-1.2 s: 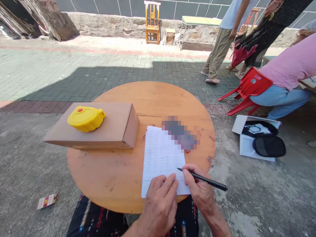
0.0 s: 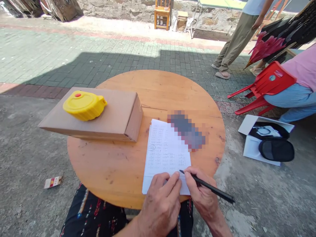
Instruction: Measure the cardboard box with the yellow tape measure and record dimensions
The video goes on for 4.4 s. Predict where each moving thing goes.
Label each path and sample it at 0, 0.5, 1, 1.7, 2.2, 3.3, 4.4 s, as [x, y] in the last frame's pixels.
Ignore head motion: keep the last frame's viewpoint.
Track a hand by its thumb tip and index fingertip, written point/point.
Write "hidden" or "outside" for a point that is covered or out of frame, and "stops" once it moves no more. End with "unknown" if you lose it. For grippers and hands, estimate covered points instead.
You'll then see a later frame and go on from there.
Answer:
black pen: [207, 186] [210, 188] [209, 187] [215, 192] [210, 189] [211, 190] [214, 189]
right hand: [188, 172]/[184, 176] [190, 172]/[187, 174] [189, 172]/[185, 175] [193, 174]/[189, 175] [191, 173]/[187, 175] [191, 172]/[187, 174] [195, 173]/[190, 175]

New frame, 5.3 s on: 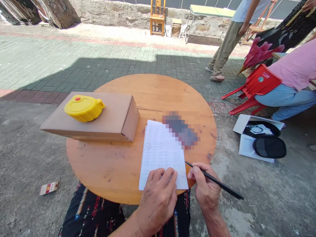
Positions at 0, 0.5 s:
black pen: [214, 180] [205, 182]
left hand: [173, 185]/[179, 174] [165, 198]/[175, 194]

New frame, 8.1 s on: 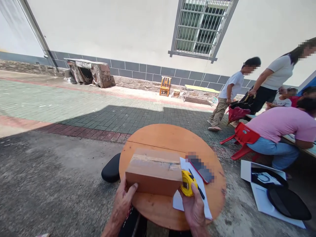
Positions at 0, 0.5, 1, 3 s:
yellow tape measure: [188, 184] [201, 229] [201, 224] [187, 152]
left hand: [136, 179]/[132, 168] [158, 228]/[160, 223] [151, 207]/[146, 218] [139, 149]/[137, 150]
right hand: [193, 181]/[191, 173] outside/[195, 216] outside/[194, 208] [183, 151]/[183, 151]

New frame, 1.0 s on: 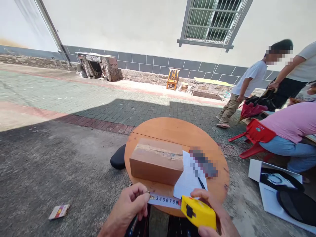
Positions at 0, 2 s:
yellow tape measure: [198, 213] [190, 145]
left hand: [151, 191]/[147, 201] [143, 139]/[140, 140]
right hand: [200, 226]/[193, 198] [186, 143]/[186, 144]

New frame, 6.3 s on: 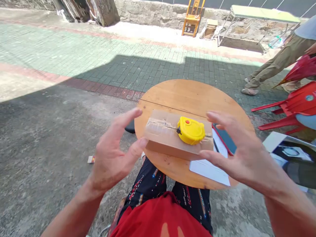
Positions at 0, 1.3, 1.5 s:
yellow tape measure: [191, 130] [215, 137] [216, 119]
left hand: [147, 141]/[142, 112] [147, 123]/[143, 131] [146, 109]/[141, 119]
right hand: [193, 146]/[200, 113] [213, 146]/[198, 122] [217, 123]/[205, 113]

